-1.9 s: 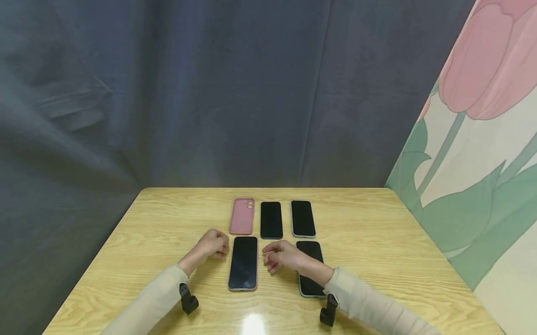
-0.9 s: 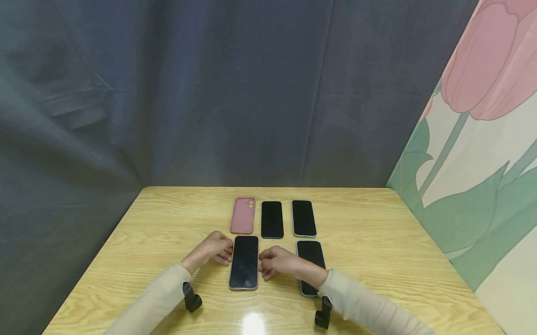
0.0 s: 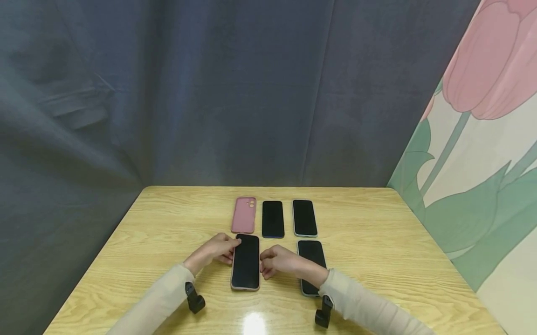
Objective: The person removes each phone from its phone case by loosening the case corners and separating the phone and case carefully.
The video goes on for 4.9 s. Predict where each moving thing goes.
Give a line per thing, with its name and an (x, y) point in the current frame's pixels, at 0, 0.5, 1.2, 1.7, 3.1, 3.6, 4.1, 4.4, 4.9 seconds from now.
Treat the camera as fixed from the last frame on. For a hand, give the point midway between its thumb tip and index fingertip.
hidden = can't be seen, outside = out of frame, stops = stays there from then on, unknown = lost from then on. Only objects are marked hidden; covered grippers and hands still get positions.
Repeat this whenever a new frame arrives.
dark blue smartphone: (246, 262) (246, 261) (248, 253) (257, 244) (270, 241) (272, 241) (271, 243) (272, 242) (269, 238)
pink phone case: (246, 262) (246, 262) (248, 254) (257, 245) (270, 242) (272, 242) (271, 243) (272, 243) (269, 239)
left hand: (244, 246) (247, 249) (248, 240) (254, 232) (271, 232) stops
right hand: (266, 261) (267, 261) (271, 252) (271, 232) (283, 224) (286, 223) (286, 224) (286, 224) (281, 221)

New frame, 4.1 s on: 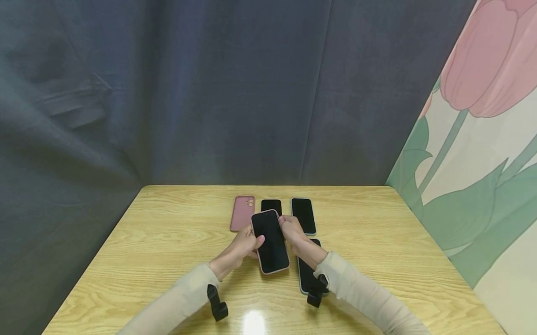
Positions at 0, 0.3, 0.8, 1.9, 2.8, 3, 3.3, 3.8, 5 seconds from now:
dark blue smartphone: (270, 242) (271, 240) (267, 237) (260, 232) (265, 227) (264, 226) (262, 229) (259, 231) (260, 239)
pink phone case: (270, 242) (271, 241) (267, 238) (260, 232) (265, 228) (264, 227) (262, 230) (259, 231) (260, 239)
left hand: (271, 231) (271, 231) (268, 229) (260, 223) (265, 219) (264, 217) (262, 220) (259, 225) (261, 232)
right hand: (284, 223) (285, 223) (280, 220) (278, 230) (285, 233) (284, 233) (282, 236) (279, 239) (280, 234)

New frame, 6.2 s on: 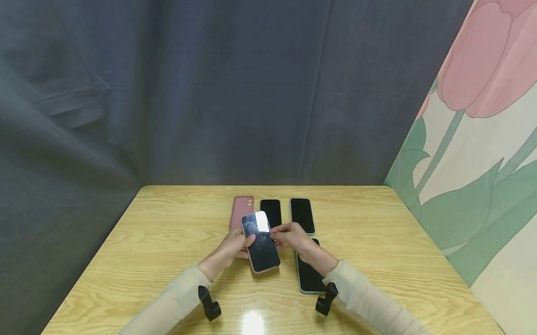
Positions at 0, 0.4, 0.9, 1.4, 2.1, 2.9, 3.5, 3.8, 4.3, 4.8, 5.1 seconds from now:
dark blue smartphone: (260, 242) (261, 242) (263, 240) (263, 237) (264, 239) (265, 242) (269, 240) (270, 241) (273, 244) (274, 252) (273, 259)
pink phone case: (260, 243) (260, 243) (263, 241) (262, 239) (263, 240) (263, 243) (251, 243) (249, 243) (243, 244) (237, 243) (237, 243)
left hand: (261, 236) (263, 235) (263, 234) (262, 231) (263, 233) (265, 236) (259, 237) (255, 237) (243, 237) (235, 237) (235, 236)
right hand: (278, 235) (278, 233) (278, 231) (277, 230) (278, 225) (281, 230) (284, 228) (285, 229) (289, 234) (290, 241) (288, 246)

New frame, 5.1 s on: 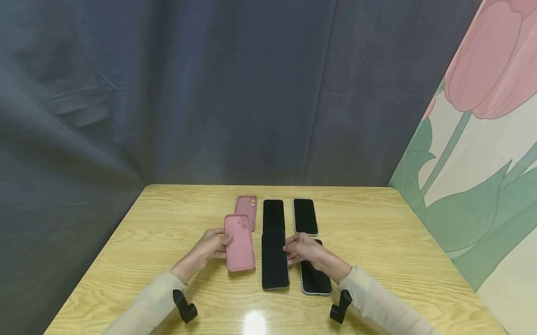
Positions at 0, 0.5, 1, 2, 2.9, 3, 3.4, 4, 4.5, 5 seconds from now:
pink phone case: (239, 243) (240, 244) (240, 245) (240, 246) (240, 246) (240, 246) (239, 246) (239, 257) (238, 261) (238, 262)
left hand: (238, 236) (239, 237) (239, 238) (240, 239) (240, 239) (240, 239) (238, 239) (239, 248) (238, 252) (233, 251)

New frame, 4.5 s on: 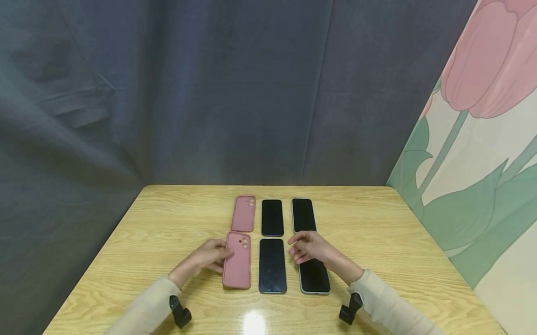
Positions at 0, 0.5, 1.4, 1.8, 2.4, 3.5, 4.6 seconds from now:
left hand: (237, 252) (232, 251) (235, 241) (242, 242) (247, 243) (256, 242) (254, 243)
right hand: (298, 244) (298, 244) (304, 236) (309, 227) (314, 220) stops

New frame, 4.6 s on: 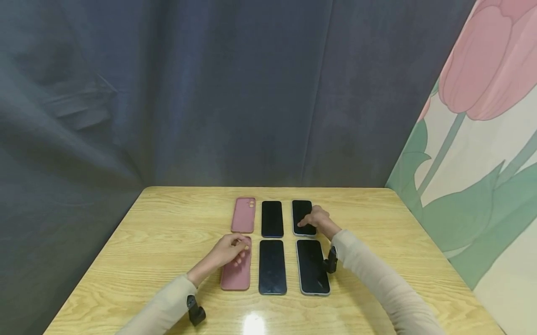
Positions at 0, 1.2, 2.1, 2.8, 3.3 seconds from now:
smartphone in light blue case: (304, 218) (301, 214) (304, 210) (294, 215) (285, 222)
left hand: (254, 244) (255, 243) (258, 240) (261, 236) (264, 234)
right hand: (312, 219) (311, 214) (316, 210) (306, 215) (298, 222)

